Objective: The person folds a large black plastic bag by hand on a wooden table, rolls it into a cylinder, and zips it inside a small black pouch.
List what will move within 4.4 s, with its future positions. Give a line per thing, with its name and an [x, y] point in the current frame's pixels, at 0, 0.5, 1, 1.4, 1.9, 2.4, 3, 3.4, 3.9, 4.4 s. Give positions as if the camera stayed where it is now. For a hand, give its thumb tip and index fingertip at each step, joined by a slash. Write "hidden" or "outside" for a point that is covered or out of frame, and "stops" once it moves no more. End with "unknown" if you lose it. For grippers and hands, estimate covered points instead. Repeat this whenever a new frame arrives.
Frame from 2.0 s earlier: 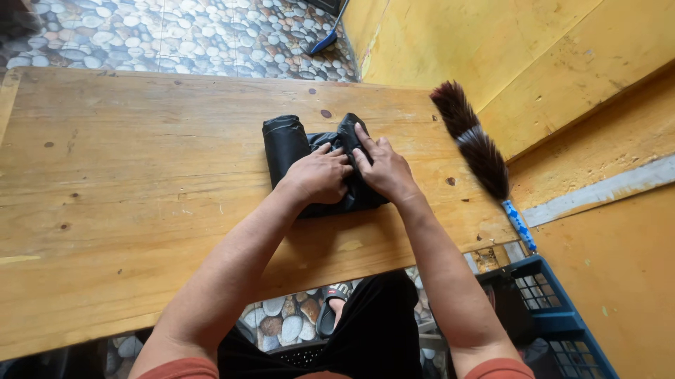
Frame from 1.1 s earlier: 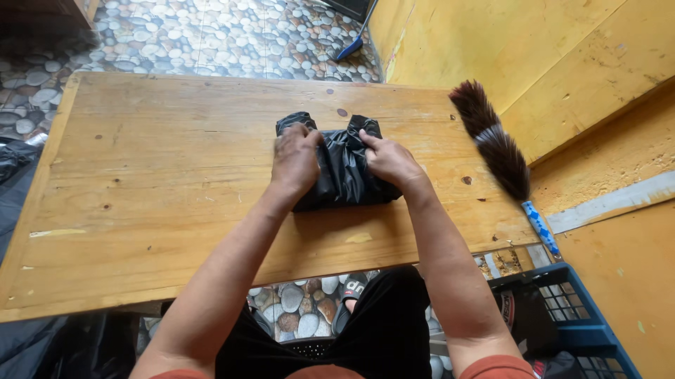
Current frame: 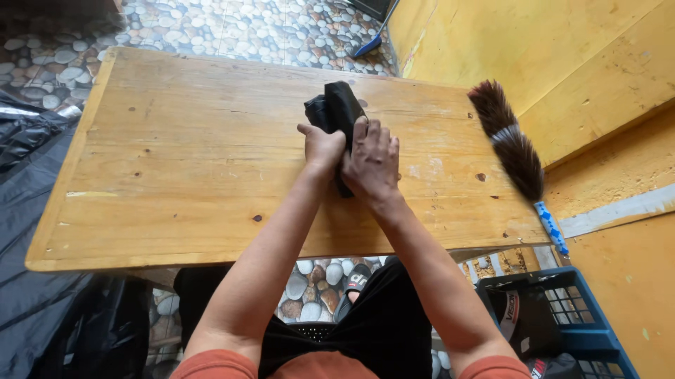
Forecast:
folded black plastic bag: [339, 128] [320, 137] [326, 134] [344, 141] [327, 158] [335, 163] [332, 164] [334, 164] [329, 166] [328, 168]
left hand: [337, 135]/[307, 126] [320, 118]/[315, 130] [289, 123]/[281, 115] [288, 142]/[292, 136] [295, 130]/[279, 151] [338, 131]/[323, 111] [333, 145]/[325, 137] [331, 150]/[315, 137] [323, 144]/[311, 136] [320, 142]/[311, 142]
right hand: [345, 150]/[362, 119] [323, 173]/[331, 140] [392, 123]/[351, 136] [371, 143]/[382, 136] [346, 131]/[365, 140] [344, 135]/[368, 142] [340, 133]/[341, 135] [338, 136]/[343, 139] [331, 144]/[329, 130] [326, 144]/[327, 127]

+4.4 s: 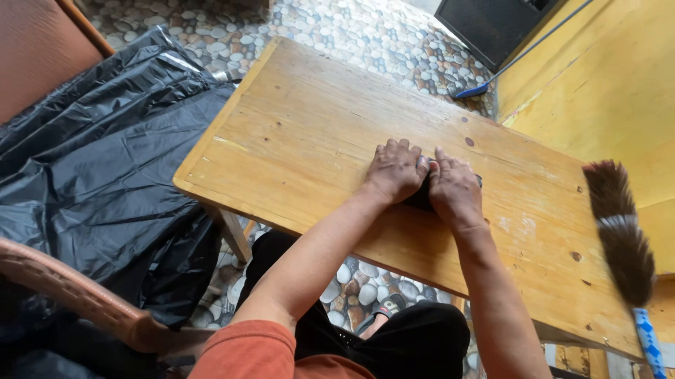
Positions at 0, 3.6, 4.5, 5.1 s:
folded black plastic bag: [424, 187] [441, 175] [460, 191] [454, 199]
small black pouch with blue zipper: hidden outside [305, 151] [324, 155]
left hand: [427, 160]/[416, 158] outside [363, 195]/[343, 163] [363, 163]/[359, 166]
right hand: [432, 164]/[436, 149] [464, 166]/[468, 170] [470, 177]/[485, 165] [427, 213]/[463, 183]

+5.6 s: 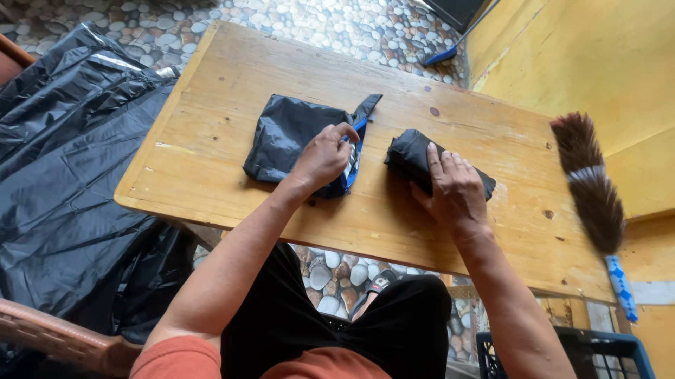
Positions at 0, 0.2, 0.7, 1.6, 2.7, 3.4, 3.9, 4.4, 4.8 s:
folded black plastic bag: [435, 167] [433, 166] [439, 164] [424, 163] [426, 161] [418, 161] [412, 158] [438, 161] [441, 155]
small black pouch with blue zipper: [303, 143] [307, 145] [308, 142] [338, 107] [357, 118] [365, 124] [357, 116] [385, 122] [384, 120]
left hand: [346, 145]/[356, 141] [354, 146]/[358, 138] [356, 136]/[356, 133] [396, 144]/[401, 136] [388, 134]/[367, 132] [407, 137]/[387, 138] [387, 130]/[364, 130] [417, 152]/[386, 138] [417, 153]/[389, 140]
right hand: [410, 185]/[431, 145] [405, 192]/[433, 142] [423, 177]/[442, 146] [397, 174]/[409, 140] [400, 165]/[415, 147] [410, 177]/[411, 146] [444, 167]/[456, 153] [431, 159]/[437, 148] [426, 158]/[431, 152]

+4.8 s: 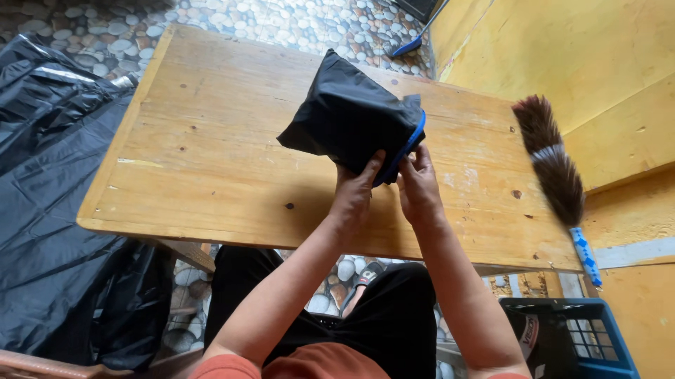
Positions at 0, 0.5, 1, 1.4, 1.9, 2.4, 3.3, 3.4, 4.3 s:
small black pouch with blue zipper: [353, 119] [359, 122] [393, 124] [386, 128] [368, 161] [362, 164] [367, 176] [366, 175] [362, 181]
left hand: [388, 149]/[360, 138] [397, 152]/[363, 143] [342, 128]/[323, 125] [352, 167]/[341, 126] [338, 144]/[342, 140] [367, 183]/[362, 132] [408, 168]/[385, 149] [407, 166]/[384, 145] [400, 176]/[389, 144]
right hand: [398, 153]/[403, 146] [399, 138]/[401, 133] [419, 130]/[427, 129] [408, 160]/[433, 141] [396, 174]/[411, 170] [428, 179]/[417, 156] [403, 178]/[417, 162] [403, 176]/[415, 159] [417, 160]/[424, 152]

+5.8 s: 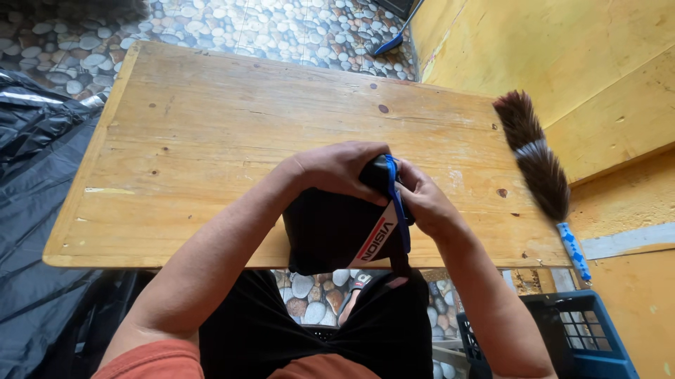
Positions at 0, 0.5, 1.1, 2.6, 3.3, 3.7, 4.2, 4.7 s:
small black pouch with blue zipper: [344, 219] [341, 202] [337, 192] stops
left hand: [386, 204]/[391, 166] [386, 195]/[390, 151] [400, 151]/[387, 147] [391, 138]/[389, 145] [390, 149]/[384, 154] [391, 154]/[384, 158] [387, 148]/[378, 154] [385, 146]/[380, 152]
right hand: [385, 182]/[385, 177] [389, 172]/[385, 172] [395, 168]/[385, 176] [390, 175]/[397, 161] [390, 176]/[391, 166] [386, 176]/[387, 170] [386, 179]/[387, 171] [392, 152]/[382, 146]

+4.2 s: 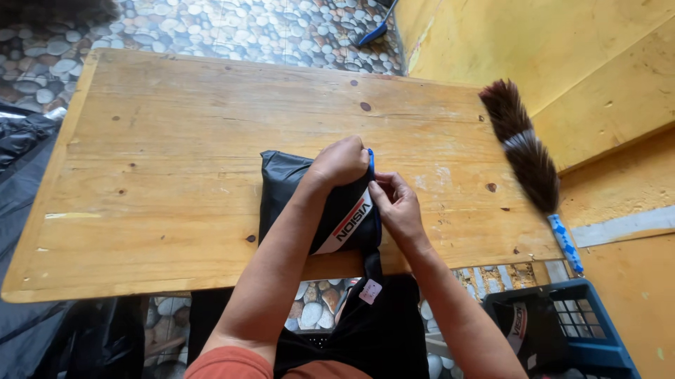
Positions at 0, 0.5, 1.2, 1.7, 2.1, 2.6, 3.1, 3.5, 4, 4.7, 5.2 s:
small black pouch with blue zipper: [317, 202] [318, 203] [319, 203] [320, 204] [324, 200] [320, 201] [320, 200] [323, 197] [331, 204] [335, 208] [331, 210]
left hand: [367, 151]/[359, 156] [365, 149]/[361, 155] [365, 146]/[360, 154] [367, 147]/[361, 150] [376, 146]/[371, 151] [376, 170]/[366, 148] [369, 163]/[363, 146] [374, 141]/[369, 144] [388, 178]/[370, 157] [399, 184]/[381, 168] [392, 177]/[381, 167]
right hand: [369, 183]/[369, 174] [373, 154]/[362, 148] [382, 149]/[377, 149] [385, 171]/[379, 167] [368, 179]/[369, 174] [367, 175]/[369, 181] [370, 185]/[372, 182] [371, 185]/[370, 185] [380, 183]/[379, 176] [396, 185]/[401, 169] [392, 186]/[394, 177]

